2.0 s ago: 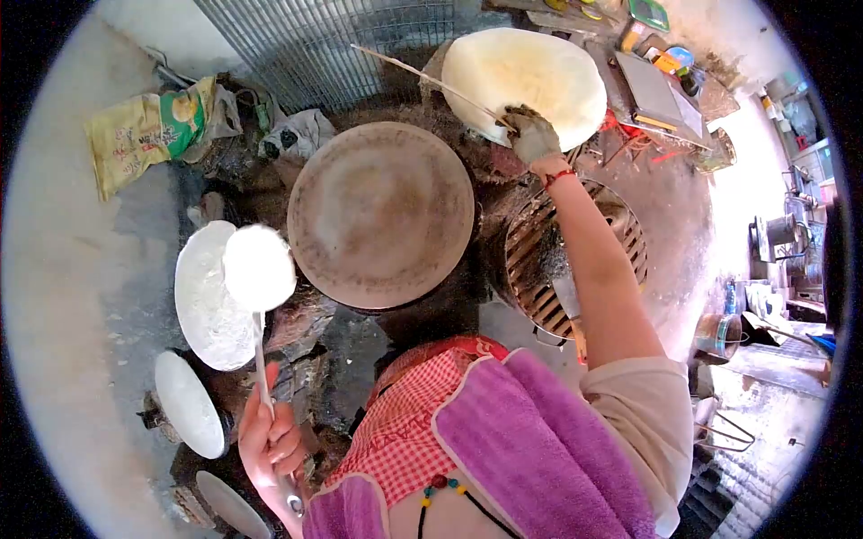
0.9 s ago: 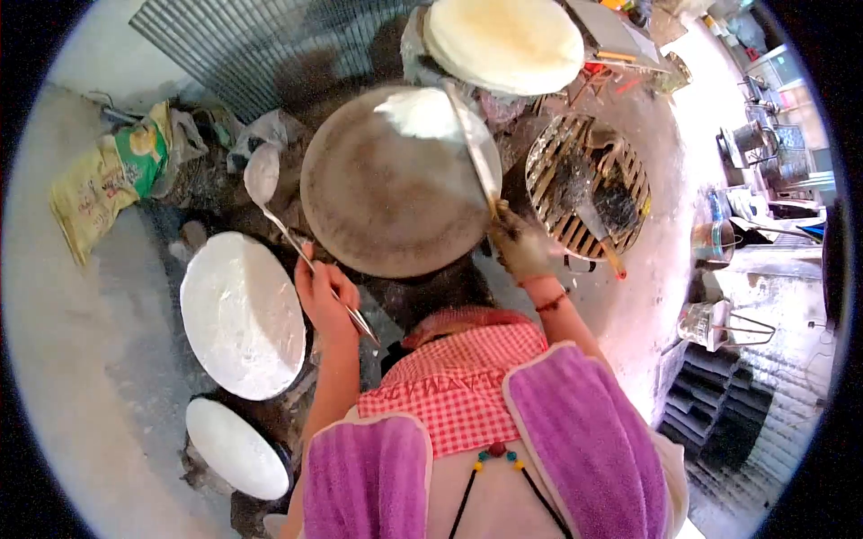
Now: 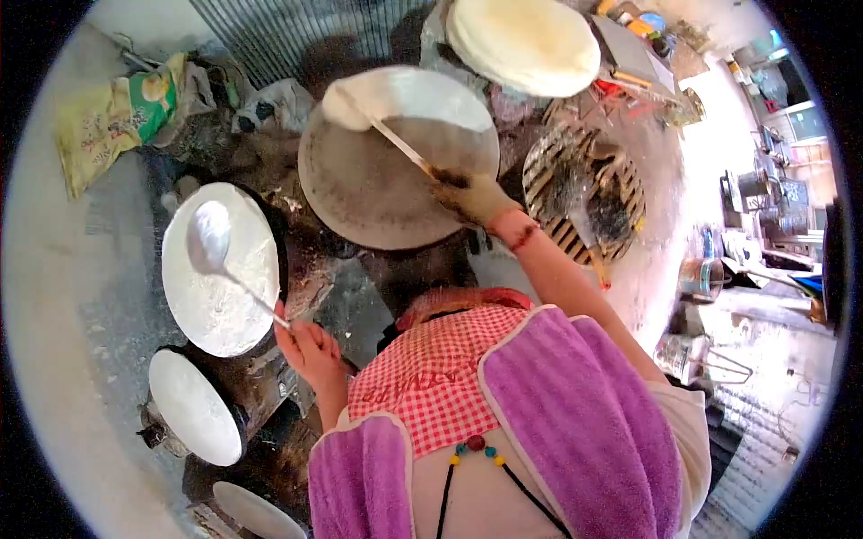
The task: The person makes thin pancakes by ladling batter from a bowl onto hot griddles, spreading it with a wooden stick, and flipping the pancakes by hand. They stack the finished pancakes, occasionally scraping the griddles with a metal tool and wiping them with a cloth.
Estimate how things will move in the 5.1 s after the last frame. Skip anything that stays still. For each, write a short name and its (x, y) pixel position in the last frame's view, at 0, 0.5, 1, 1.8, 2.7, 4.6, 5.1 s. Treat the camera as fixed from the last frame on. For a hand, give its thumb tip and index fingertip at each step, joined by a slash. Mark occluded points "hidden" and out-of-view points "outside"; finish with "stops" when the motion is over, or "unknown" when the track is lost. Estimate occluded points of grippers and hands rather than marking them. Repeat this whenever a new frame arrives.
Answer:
long-handled metal ladle: (237, 283) (229, 350) (215, 355) (311, 244) (253, 367) (254, 389) (311, 385)
flat wooden spreading stick: (392, 137) (426, 113) (398, 90) (390, 147) (346, 239) (444, 183) (452, 155)
left hand: (296, 322)/(280, 303) (306, 357)/(277, 346) (279, 361)/(255, 351) (342, 311)/(319, 285) (291, 399)/(291, 374) (281, 406)/(282, 386) (361, 402)/(350, 382)
right hand: (442, 194)/(449, 179) (484, 150)/(480, 137) (466, 120)/(451, 109) (466, 161)/(453, 150) (375, 289)/(376, 289) (466, 242)/(466, 219) (502, 183)/(491, 164)

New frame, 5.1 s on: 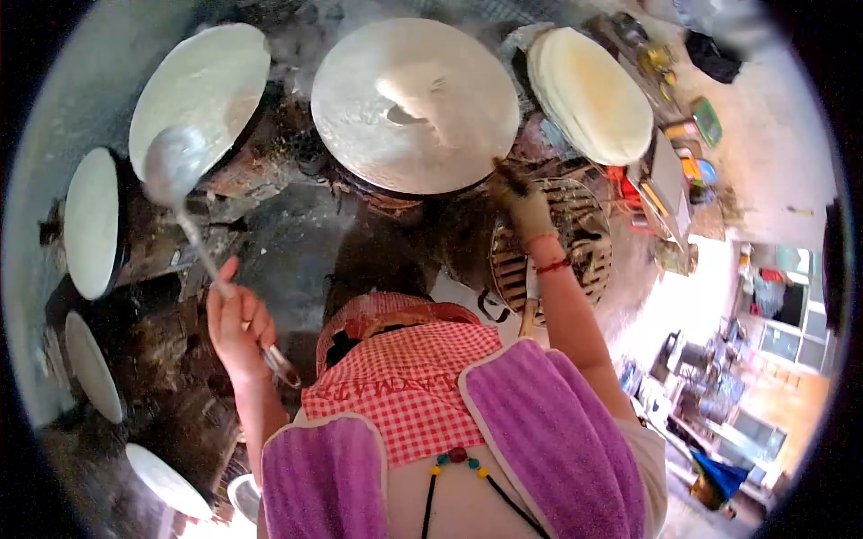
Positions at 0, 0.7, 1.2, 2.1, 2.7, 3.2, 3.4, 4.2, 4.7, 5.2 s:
long-handled metal ladle: (196, 239) (390, 212) (422, 214) (272, 348) (261, 528) outside outside (318, 496) (299, 515) outside
flat wooden spreading stick: (465, 132) (444, 158) (424, 175) (366, 247) (184, 171) (191, 134) (184, 270) (280, 513) (277, 498) outside
left hand: (229, 287)/(233, 263) (408, 227)/(410, 230) (437, 214)/(442, 219) (284, 386)/(305, 354) outside/(271, 527) outside outside (326, 496)/(333, 490) (297, 513)/(296, 510) outside
right hand: (492, 183)/(493, 163) (502, 216)/(497, 198) (454, 227)/(445, 213) (446, 258)/(435, 244) (232, 196)/(228, 176) (226, 163)/(226, 153) (254, 269)/(236, 254) (271, 515)/(268, 502) (264, 491)/(261, 487) outside

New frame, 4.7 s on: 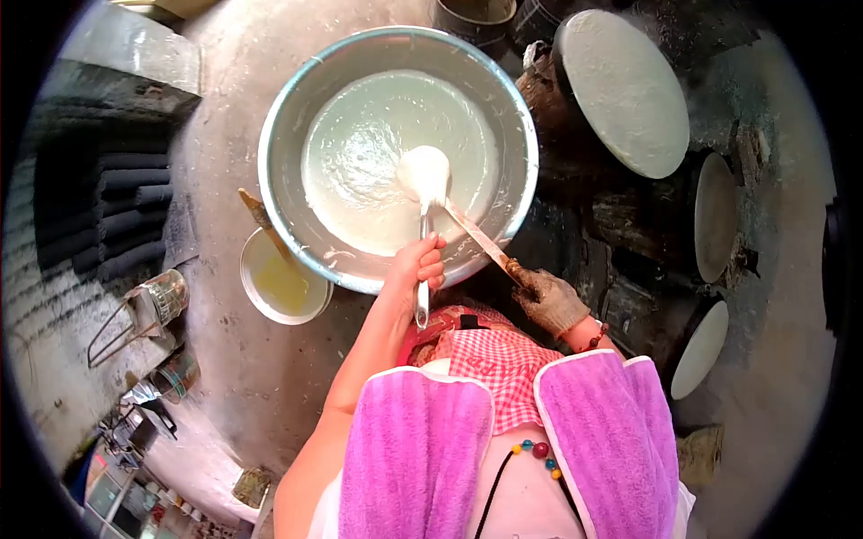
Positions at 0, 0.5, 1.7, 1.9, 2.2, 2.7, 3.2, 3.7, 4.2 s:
long-handled metal ladle: (423, 220) hidden (479, 271) (639, 339) (728, 417) (639, 438) (609, 474) (681, 416) (765, 274)
flat wooden spreading stick: (475, 234) (704, 305) (649, 269) (662, 363) (643, 426) (565, 489) (519, 513) (621, 439) (723, 330)
left hand: (432, 233)/(440, 244) outside (461, 310)/(469, 318) (618, 351)/(614, 364) (721, 420)/(709, 426) (656, 425)/(639, 435) (628, 462)/(609, 469) (688, 409)/(673, 421) (762, 273)/(753, 279)
right hand: (518, 294)/(518, 276) (657, 370)/(683, 314) (612, 354)/(625, 331) (618, 409)/(625, 395) (602, 447)/(607, 438) (549, 481)/(538, 478) (511, 491)/(501, 496) (581, 444)/(583, 444) (689, 359)/(688, 352)

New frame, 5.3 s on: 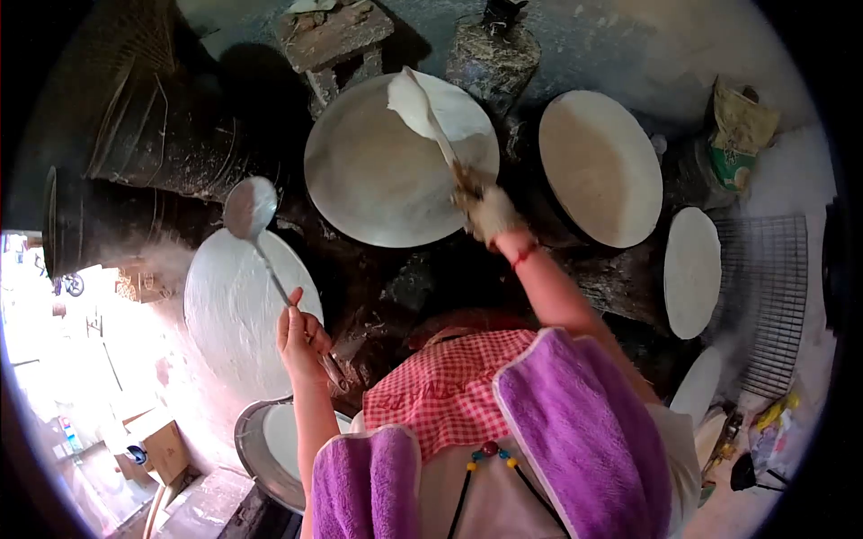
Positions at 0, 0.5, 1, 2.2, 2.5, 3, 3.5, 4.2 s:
long-handled metal ladle: (270, 267) (209, 394) (246, 401) (230, 408) (214, 362) (306, 236) (410, 278) (255, 421)
flat wooden spreading stick: (437, 129) (457, 139) (444, 123) (419, 86) (400, 148) (422, 125) (487, 212) (390, 238)
left hand: (290, 309)/(294, 290) (253, 403)/(248, 383) (300, 406)/(290, 383) (281, 407)/(273, 388) (265, 376)/(261, 353) (335, 302)/(308, 273) (424, 341)/(407, 305) (289, 442)/(288, 419)
right hand: (455, 200)/(455, 188) (474, 190)/(472, 175) (479, 169)/(469, 158) (486, 116)/(474, 107) (481, 142)/(469, 133) (498, 153)/(483, 148) (541, 271)/(533, 249) (415, 285)/(406, 292)

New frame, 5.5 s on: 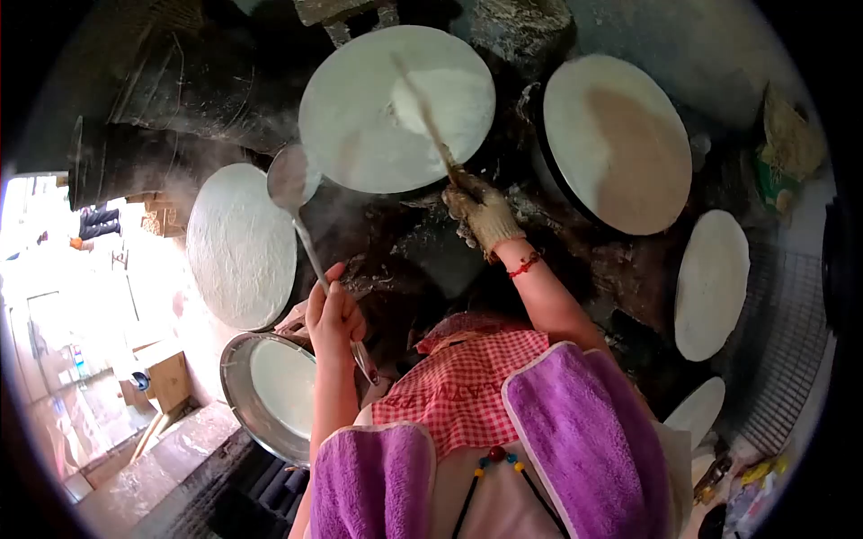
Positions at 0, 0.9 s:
long-handled metal ladle: (306, 240) (398, 209)
flat wooden spreading stick: (427, 120) (397, 155)
left hand: (333, 284)/(336, 266) (408, 196)/(420, 198)
right hand: (457, 194)/(459, 181) (459, 221)/(449, 212)

